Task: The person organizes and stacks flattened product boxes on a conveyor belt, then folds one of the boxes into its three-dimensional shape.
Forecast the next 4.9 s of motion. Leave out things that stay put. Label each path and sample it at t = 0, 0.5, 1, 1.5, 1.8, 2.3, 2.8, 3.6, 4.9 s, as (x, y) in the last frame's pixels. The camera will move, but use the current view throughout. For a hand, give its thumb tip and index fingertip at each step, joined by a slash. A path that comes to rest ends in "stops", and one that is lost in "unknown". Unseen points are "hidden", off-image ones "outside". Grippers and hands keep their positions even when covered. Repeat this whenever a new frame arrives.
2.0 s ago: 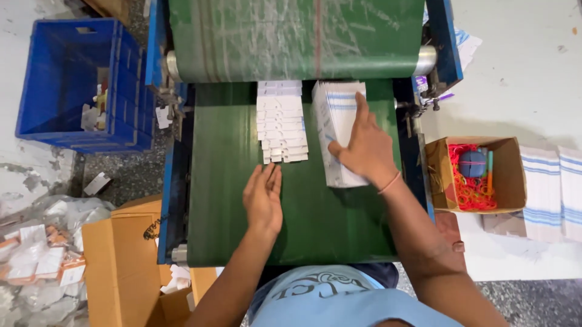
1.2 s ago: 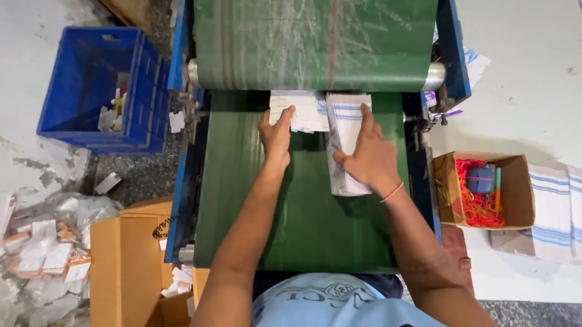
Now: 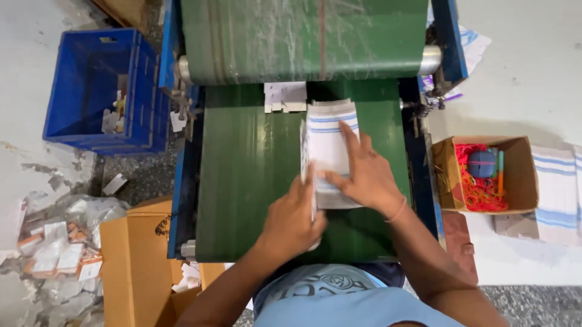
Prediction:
stack of flattened white-and-blue boxes: (332, 153) (349, 142) (349, 135) (342, 137) (350, 140) (352, 140) (357, 123) (350, 134) (350, 152)
small batch of flattened white boxes: (286, 96) (286, 96) (286, 96) (286, 96) (286, 101) (301, 150) hidden hidden hidden
small batch of flattened white boxes: hidden hidden hidden hidden hidden (317, 95) (317, 95) (317, 95) (253, 138)
left hand: (319, 220)/(307, 164) (344, 210)/(337, 136) (346, 193)/(332, 121) (279, 145)/(276, 140) (274, 100)/(274, 103) (278, 191)/(267, 170) (345, 188)/(336, 122) (356, 206)/(326, 136) (239, 152)/(230, 146)
right hand: (325, 177)/(350, 121) (349, 200)/(354, 148) (345, 191)/(354, 130) (336, 155)/(373, 99) (342, 157)/(379, 103) (341, 158)/(382, 107) (358, 192)/(367, 128) (339, 161)/(384, 101) (343, 174)/(387, 118)

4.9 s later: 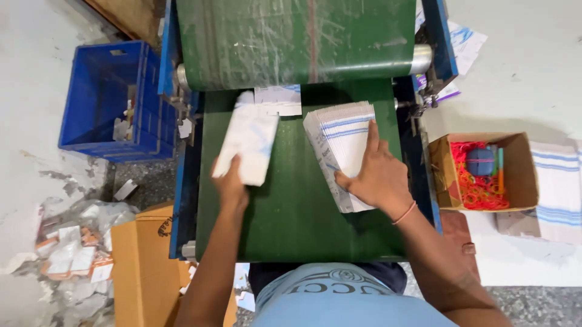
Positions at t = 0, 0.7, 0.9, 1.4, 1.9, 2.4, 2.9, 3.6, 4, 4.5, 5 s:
stack of flattened white-and-blue boxes: (344, 153) (352, 135) (354, 140) (361, 133) (350, 216) (453, 219) (459, 219) (473, 238) (402, 228) (384, 239) (392, 200)
red rubber band: hidden hidden hidden hidden hidden hidden hidden (425, 184) (420, 181) (414, 176) (406, 169)
left hand: (238, 156)/(229, 149) (345, 198)/(328, 131) (348, 196)/(333, 129) (352, 200)/(335, 136) (343, 229)/(337, 200) (441, 153)/(443, 148) (499, 189)/(501, 184) (420, 182)/(424, 182) (372, 227)/(378, 221) (361, 221)/(386, 169) (352, 255)/(342, 226)
right hand: (337, 175)/(379, 119) (353, 202)/(365, 140) (354, 189)/(369, 130) (350, 155)/(397, 101) (369, 234)/(357, 201) (463, 249)/(446, 210) (467, 240)/(453, 204) (486, 276)/(458, 231) (423, 255)/(394, 224) (403, 282)/(398, 207) (408, 218)/(375, 194)

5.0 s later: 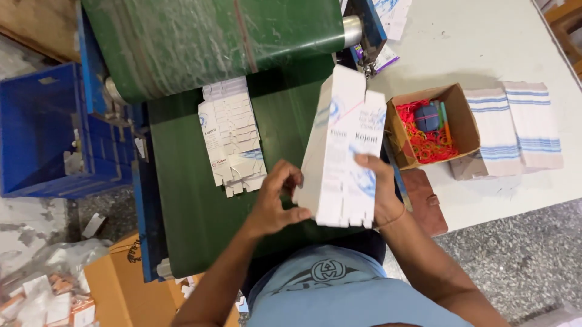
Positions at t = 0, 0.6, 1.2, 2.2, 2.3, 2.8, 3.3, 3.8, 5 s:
stack of flattened white-and-blue boxes: (344, 150) (334, 135) (347, 138) (562, 144) outside (556, 129) (573, 149) outside hidden
bundle of flattened blue-striped boxes: (493, 133) (493, 133) (493, 133) (493, 133) (493, 133) (493, 133) (485, 128) (507, 130) (461, 153)
bundle of flattened blue-striped boxes: (533, 125) (533, 125) (533, 125) (533, 125) (533, 125) (533, 125) (532, 122) (562, 138) hidden
red rubber band: (346, 115) (329, 137) (346, 149) hidden hidden hidden hidden hidden hidden
left hand: (312, 207)/(299, 183) (295, 197)/(286, 208) (277, 189)/(266, 173) (392, 215)/(394, 195) (384, 226)/(386, 212) (382, 228)/(385, 218) (377, 240)/(383, 229) (405, 246)/(412, 232) (219, 230)/(201, 212)
right hand: (359, 162)/(329, 149) (342, 149)/(328, 131) (352, 161)/(357, 121) (526, 188)/outside (572, 178)/outside (543, 143)/outside (452, 167)/(498, 121) (478, 159)/(525, 121) (276, 209)/(285, 168)

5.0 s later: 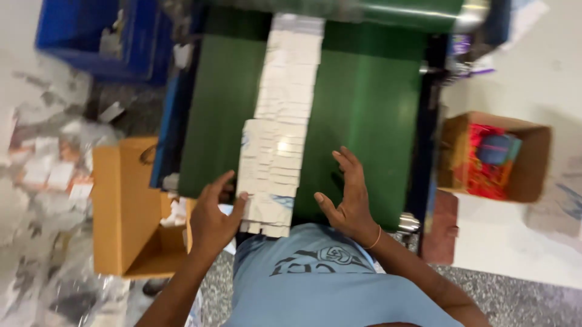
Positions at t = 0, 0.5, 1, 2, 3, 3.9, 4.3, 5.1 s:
stack of flattened white-and-blue boxes: (282, 132) (273, 164) (273, 173) (264, 161) (272, 165) (270, 162) (266, 163) (271, 160)
left hand: (248, 197)/(234, 173) (247, 207)/(238, 185) (247, 207)/(226, 174) (233, 207)/(213, 170) (231, 210)/(217, 176) (243, 232)/(223, 183) (237, 235)/(234, 211) (231, 205)/(246, 185)
right hand: (316, 194)/(338, 154) (274, 200)/(296, 162) (287, 201)/(291, 185) (273, 200)/(272, 187) (275, 194)/(270, 187) (274, 206)/(263, 197) (278, 210)/(273, 199) (280, 214)/(292, 191)

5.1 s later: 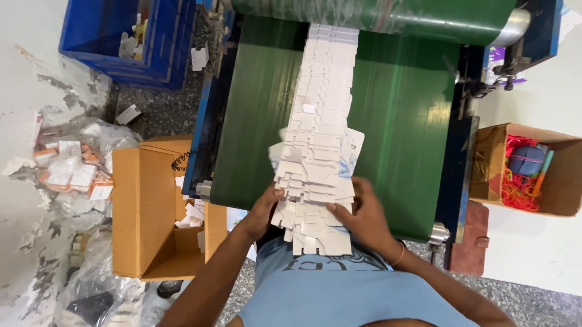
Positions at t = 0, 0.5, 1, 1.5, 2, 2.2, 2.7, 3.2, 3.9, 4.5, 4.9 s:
stack of flattened white-and-blue boxes: (318, 150) (319, 149) (323, 134) (334, 118) (335, 124) (350, 154) (418, 106) (443, 94) (431, 102) (441, 94) (435, 104)
left hand: (280, 190)/(292, 172) (296, 157)/(279, 134) (309, 129)/(309, 113) (327, 126)/(304, 69) (331, 149)/(310, 84) (325, 208)/(341, 145) (384, 207)/(406, 122) (410, 165)/(422, 82) (401, 164)/(414, 83) (406, 160)/(429, 85) (408, 161)/(432, 91)
right hand: (330, 205)/(339, 183) (344, 176)/(354, 144) (338, 149)/(357, 109) (353, 97)/(376, 53) (340, 108)/(356, 67) (354, 183)/(382, 142) (407, 187)/(435, 114) (420, 168)/(449, 106) (419, 165)/(444, 108) (419, 160)/(437, 113) (419, 160)/(440, 111)

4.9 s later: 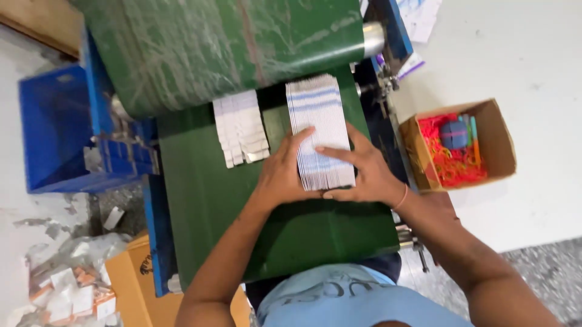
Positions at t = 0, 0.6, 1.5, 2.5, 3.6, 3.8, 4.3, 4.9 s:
stack of flattened white-and-blue boxes: (320, 134) (318, 125) (311, 143) (313, 147) (322, 166) (309, 124) (316, 120) (311, 125)
small batch of flattened white boxes: (241, 128) (241, 128) (241, 128) (232, 116) (283, 206) hidden hidden hidden
left hand: (328, 187)/(312, 124) (338, 197)/(316, 142) (226, 179)/(225, 174) (225, 119)/(215, 111) (314, 239)/(303, 193) (318, 201)/(292, 131) (323, 181)/(298, 115) (321, 194)/(292, 129)
right hand: (328, 188)/(322, 141) (307, 163)/(323, 91) (308, 166)/(319, 106) (310, 171)/(323, 111) (322, 239)/(329, 170) (321, 198)/(323, 133) (320, 184)/(318, 119) (301, 152)/(325, 87)

